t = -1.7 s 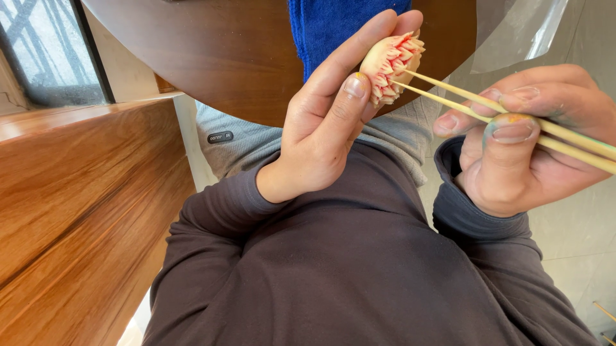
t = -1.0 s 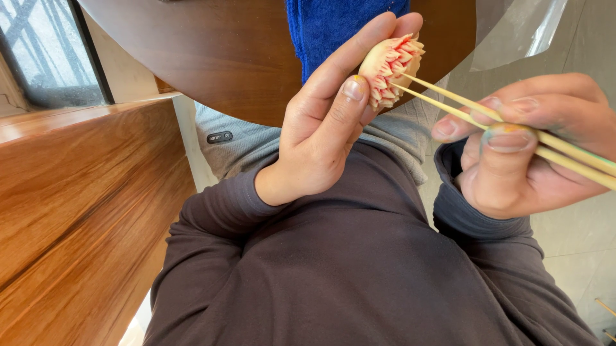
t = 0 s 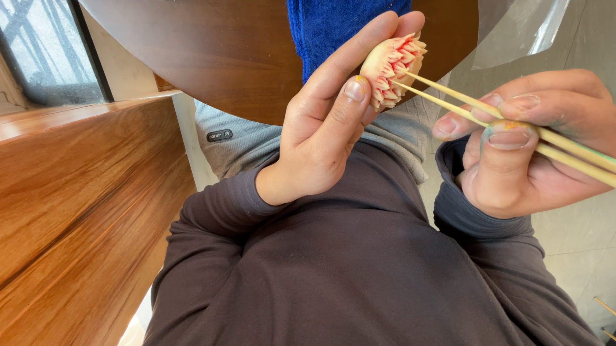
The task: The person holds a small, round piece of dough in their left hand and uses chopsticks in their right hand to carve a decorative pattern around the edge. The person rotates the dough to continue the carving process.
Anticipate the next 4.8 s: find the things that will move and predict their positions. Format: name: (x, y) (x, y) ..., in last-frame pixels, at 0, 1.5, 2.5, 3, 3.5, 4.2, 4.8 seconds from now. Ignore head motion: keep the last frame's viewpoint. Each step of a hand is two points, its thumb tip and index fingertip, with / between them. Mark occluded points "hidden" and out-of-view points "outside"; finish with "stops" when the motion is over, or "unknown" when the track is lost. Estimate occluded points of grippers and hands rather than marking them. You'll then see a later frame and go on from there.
round cream and red flower-shaped dough: (392, 69) (372, 87) (315, 46) (320, 36) (330, 34) (346, 41) (345, 43)
pair of bamboo chopsticks: (526, 134) (491, 86) hidden hidden hidden (490, 96) (484, 95)
left hand: (362, 87)/(385, 20) (335, 105)/(360, 25) (284, 58)/outside (290, 49)/outside (306, 51)/outside (324, 68)/(327, 1) (322, 74)/(324, 4)
right hand: (513, 111)/(514, 105) (407, 70)/(408, 74) unknown

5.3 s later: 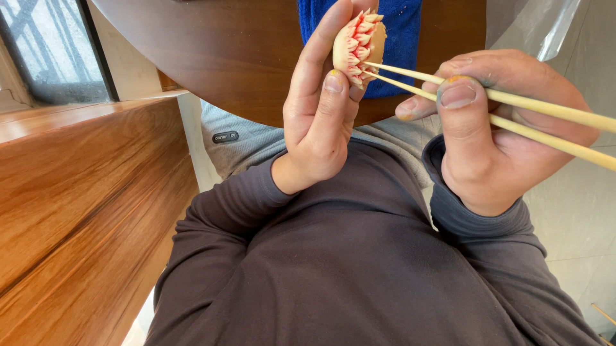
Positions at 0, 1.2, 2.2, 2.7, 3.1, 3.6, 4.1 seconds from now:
round cream and red flower-shaped dough: (359, 48) (368, 59) (372, 63) (374, 67) stops
pair of bamboo chopsticks: (493, 107) (498, 111) (504, 121) (508, 121) (509, 126) (508, 128) (530, 131)
left hand: (335, 78)/(339, 9) (340, 85)/(355, 16) (343, 89)/(359, 19) (345, 91)/(362, 22) (346, 89)/(365, 22) (345, 86)/(365, 20) (344, 82)/(371, 21)
right hand: (458, 72)/(454, 73) (464, 80)/(460, 79) (464, 81)/(437, 106) (465, 78)/(427, 111) (472, 86)/(432, 110) (476, 84)/(443, 108) (512, 88)/(482, 95)

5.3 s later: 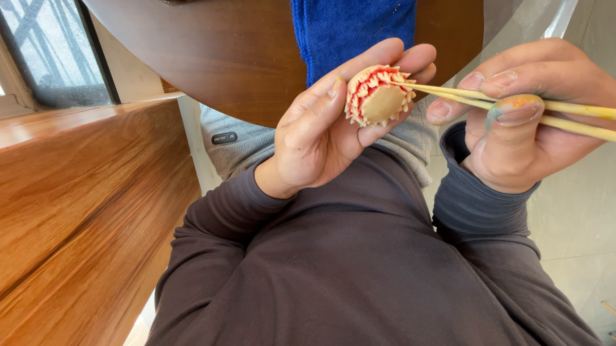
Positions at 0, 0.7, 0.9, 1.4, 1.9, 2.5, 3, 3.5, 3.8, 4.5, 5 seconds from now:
round cream and red flower-shaped dough: (379, 95) (381, 97) (383, 98) (379, 97) (380, 98) (375, 92) (375, 92) (372, 89) (353, 73) (364, 72) (366, 72)
pair of bamboo chopsticks: (527, 110) (531, 110) (531, 109) (539, 116) (527, 128) (503, 167) (494, 163) (497, 166) (480, 159) (461, 141) (461, 141)
left hand: (346, 85)/(395, 44) (347, 88)/(397, 46) (349, 89)/(400, 48) (344, 88)/(396, 46) (345, 88)/(396, 47) (339, 84)/(390, 38) (338, 87)/(390, 40) (337, 81)/(385, 36) (316, 65)/(366, 25) (328, 73)/(364, 15) (335, 74)/(372, 22)
right hand: (520, 100)/(493, 86) (532, 100)/(503, 86) (530, 99)/(498, 87) (546, 106)/(513, 94) (521, 114)/(503, 107) (514, 165)/(502, 135) (491, 154)/(479, 128) (495, 156)/(486, 134) (480, 147)/(474, 127) (463, 124)/(457, 109) (465, 125)/(460, 109)

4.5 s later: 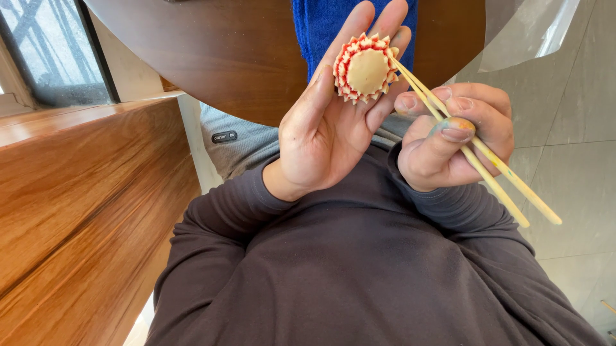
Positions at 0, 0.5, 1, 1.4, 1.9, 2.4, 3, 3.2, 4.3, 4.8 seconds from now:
round cream and red flower-shaped dough: (366, 68) (368, 69) (366, 66) (365, 65) (361, 65) (358, 64) (358, 63) (368, 62) (388, 74) (391, 77)
pair of bamboo chopsticks: (464, 138) (464, 138) (460, 144) (464, 147) (458, 155) (452, 156) (461, 159) (507, 119) (510, 90) (510, 91)
left hand: (330, 69)/(366, 11) (336, 70)/(375, 18) (333, 71)/(370, 15) (333, 70)/(367, 15) (330, 71)/(361, 15) (326, 71)/(356, 16) (326, 69)/(357, 14) (333, 63)/(371, 12) (354, 66)/(400, 36) (358, 68)/(403, 40)
right hand: (466, 121)/(460, 106) (468, 122)/(464, 105) (463, 128)/(458, 111) (469, 133)/(462, 113) (462, 138)/(456, 120) (452, 137)/(447, 122) (467, 142)/(460, 121) (512, 109)/(494, 92) (518, 89)/(489, 80) (507, 92)/(480, 84)

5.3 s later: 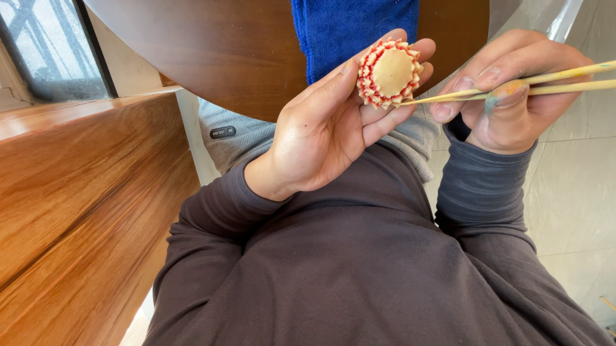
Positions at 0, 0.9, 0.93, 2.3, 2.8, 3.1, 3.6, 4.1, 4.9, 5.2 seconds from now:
round cream and red flower-shaped dough: (390, 73) (389, 74) (388, 74) (396, 88) (400, 96) (399, 97) (372, 68) (370, 72) (372, 78) (378, 89)
pair of bamboo chopsticks: (511, 87) (502, 94) (503, 94) (536, 85) (538, 86) (534, 88) (496, 134) (473, 143) (488, 148) (504, 141)
left hand: (357, 65)/(402, 35) (355, 67)/(400, 34) (355, 67)/(399, 34) (363, 73)/(417, 51) (370, 80)/(420, 59) (368, 81)/(422, 61) (340, 67)/(381, 15) (337, 73)/(377, 18) (339, 80)/(383, 22) (343, 88)/(393, 31)
right hand: (507, 89)/(483, 79) (492, 97)/(472, 86) (492, 96)/(472, 85) (552, 83)/(524, 75) (552, 83)/(523, 77) (545, 85)/(518, 81) (508, 113)/(496, 98) (475, 126)/(472, 110) (494, 135)/(488, 115) (507, 132)/(496, 111)

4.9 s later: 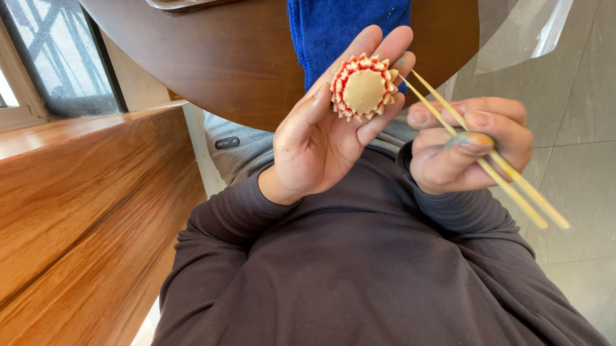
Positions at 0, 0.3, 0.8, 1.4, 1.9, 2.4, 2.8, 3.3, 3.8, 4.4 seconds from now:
round cream and red flower-shaped dough: (364, 87) (370, 97) (374, 103) (382, 116) (383, 120) (388, 127) (389, 132) (387, 122) (391, 128) (391, 133)
pair of bamboo chopsticks: (476, 150) (491, 143) (498, 145) (509, 152) (513, 153) (519, 144) (517, 140) (528, 110) (516, 108) (512, 110)
left hand: (331, 89)/(373, 35) (335, 97)/(383, 43) (341, 101)/(391, 47) (348, 109)/(402, 60) (349, 114)/(405, 66) (356, 118)/(413, 74) (357, 120)/(416, 80) (350, 100)/(407, 81) (375, 150)/(406, 86) (382, 163)/(412, 93)
right hand: (481, 138)/(475, 119) (493, 135)/(482, 115) (505, 139)/(494, 119) (508, 145)/(496, 126) (509, 147)/(495, 128) (517, 140)/(503, 124) (518, 137)/(498, 120) (541, 101)/(513, 95) (517, 96)/(497, 90) (513, 101)/(487, 94)

